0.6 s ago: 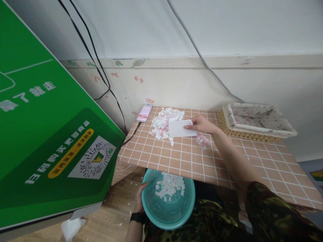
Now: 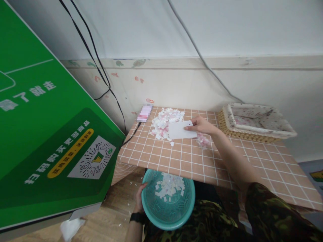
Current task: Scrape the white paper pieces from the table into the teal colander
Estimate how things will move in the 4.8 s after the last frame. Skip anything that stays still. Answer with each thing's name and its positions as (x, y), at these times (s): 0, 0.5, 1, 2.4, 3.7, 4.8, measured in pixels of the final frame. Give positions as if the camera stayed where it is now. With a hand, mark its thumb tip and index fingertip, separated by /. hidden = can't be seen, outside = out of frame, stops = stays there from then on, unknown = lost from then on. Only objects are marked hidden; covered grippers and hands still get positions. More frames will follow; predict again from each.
teal plastic colander: (168, 200) (168, 200) (168, 200) (168, 200) (172, 205) (168, 207)
white scraper card: (182, 130) (180, 131) (183, 133) hidden (202, 154) (183, 147)

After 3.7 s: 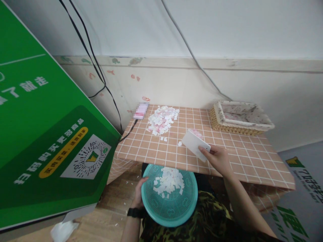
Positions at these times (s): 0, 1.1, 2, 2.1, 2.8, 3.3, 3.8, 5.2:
teal plastic colander: (169, 195) (166, 197) (165, 195) (165, 195) (165, 195) (164, 195) (158, 195) (158, 194)
white scraper card: (196, 145) (179, 141) (189, 150) (190, 152) (187, 159) (177, 171) (171, 139) (165, 164)
left hand: (149, 177)/(153, 179) (144, 177)/(147, 178) (143, 175)/(148, 177) (143, 175)/(147, 176) (143, 176)/(148, 177) (142, 177)/(147, 177) (137, 176)/(142, 175) (136, 175)/(139, 177)
right hand: (201, 149)/(204, 156) (184, 143)/(183, 146) (195, 152)/(196, 158) (195, 158)/(194, 161) (194, 166)/(189, 162) (187, 173)/(179, 168) (177, 146)/(174, 144) (173, 170)/(166, 167)

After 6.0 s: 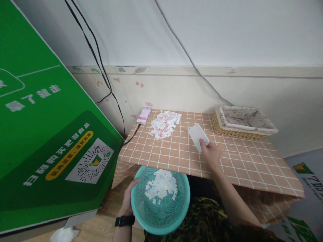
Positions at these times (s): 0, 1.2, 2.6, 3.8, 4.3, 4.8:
teal plastic colander: (160, 200) (173, 196) stops
white scraper card: (199, 138) (176, 126) (178, 128) (181, 130) (183, 127) (180, 130)
left hand: (140, 180)/(143, 179) (153, 179)/(155, 179) (152, 181)/(155, 182) stops
right hand: (201, 140)/(202, 143) (181, 124)/(187, 126) (182, 126)/(188, 128) (185, 127)/(189, 129) (186, 126)/(191, 127) (185, 130)/(192, 134)

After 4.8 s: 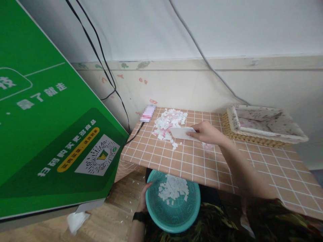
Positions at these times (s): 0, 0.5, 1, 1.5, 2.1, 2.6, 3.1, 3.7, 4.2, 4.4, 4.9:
white scraper card: (184, 133) (187, 152) (182, 153) (182, 148) (184, 150) (181, 148) (183, 142) (180, 145) (195, 145) (193, 149) (192, 150)
small bunch of white paper scraps: (175, 145) (174, 153) (171, 158) (169, 156) stops
right hand: (189, 133)/(197, 138) (194, 158)/(198, 166) (188, 156)/(191, 162) (189, 151)/(193, 159) (189, 152)/(194, 159) (187, 150)/(191, 157) (188, 146)/(192, 152) (185, 147)/(190, 154) (200, 150)/(202, 155) (198, 153)/(201, 159) (198, 155)/(200, 161)

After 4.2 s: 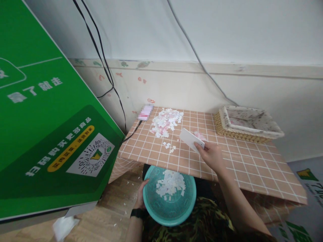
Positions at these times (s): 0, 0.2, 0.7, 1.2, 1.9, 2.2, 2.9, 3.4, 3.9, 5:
teal plastic colander: (170, 196) (170, 196) (170, 196) (171, 196) (171, 197) (171, 197) (168, 197) (166, 194) (163, 194) (169, 199)
white scraper card: (192, 141) (190, 144) (189, 145) (189, 147) (187, 148) (184, 148) (177, 148) (185, 156) (179, 155) (180, 139)
small bunch of white paper scraps: (170, 147) (170, 147) (170, 147) (170, 147) (170, 147) (170, 147) (168, 150) (167, 156) (164, 158) hidden
left hand: (149, 180)/(153, 181) (150, 180)/(153, 182) (150, 180)/(153, 181) (150, 180)/(154, 181) (150, 180)/(153, 182) (150, 179)/(153, 181) (146, 178)/(150, 178) (145, 176)/(148, 177) (142, 173)/(145, 175) (147, 183)/(151, 185)
right hand: (197, 144)/(198, 150) (195, 147)/(197, 153) (195, 148)/(197, 155) (196, 153)/(192, 151) (193, 154)/(190, 151) (191, 154)/(187, 155) (183, 152)/(179, 150) (192, 163)/(186, 158) (187, 160)/(182, 157) (187, 141)/(188, 143)

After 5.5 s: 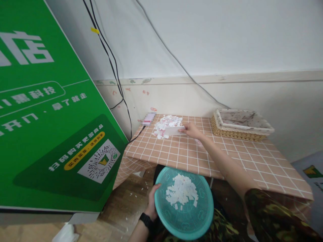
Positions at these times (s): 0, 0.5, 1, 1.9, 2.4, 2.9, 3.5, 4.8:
teal plastic colander: (184, 202) (179, 198) (177, 196) stops
white scraper card: (174, 131) (172, 130) (177, 127) (180, 129) (176, 131) (171, 130) (178, 129) (179, 137)
left hand: (160, 184)/(164, 186) (157, 182)/(160, 184) (155, 181)/(159, 183) stops
right hand: (180, 130)/(184, 133) (176, 128)/(181, 130) (180, 125)/(184, 126) (183, 126)/(187, 127) (179, 128)/(184, 129) (176, 129)/(181, 130) (181, 128)/(185, 129) (184, 134)/(186, 134)

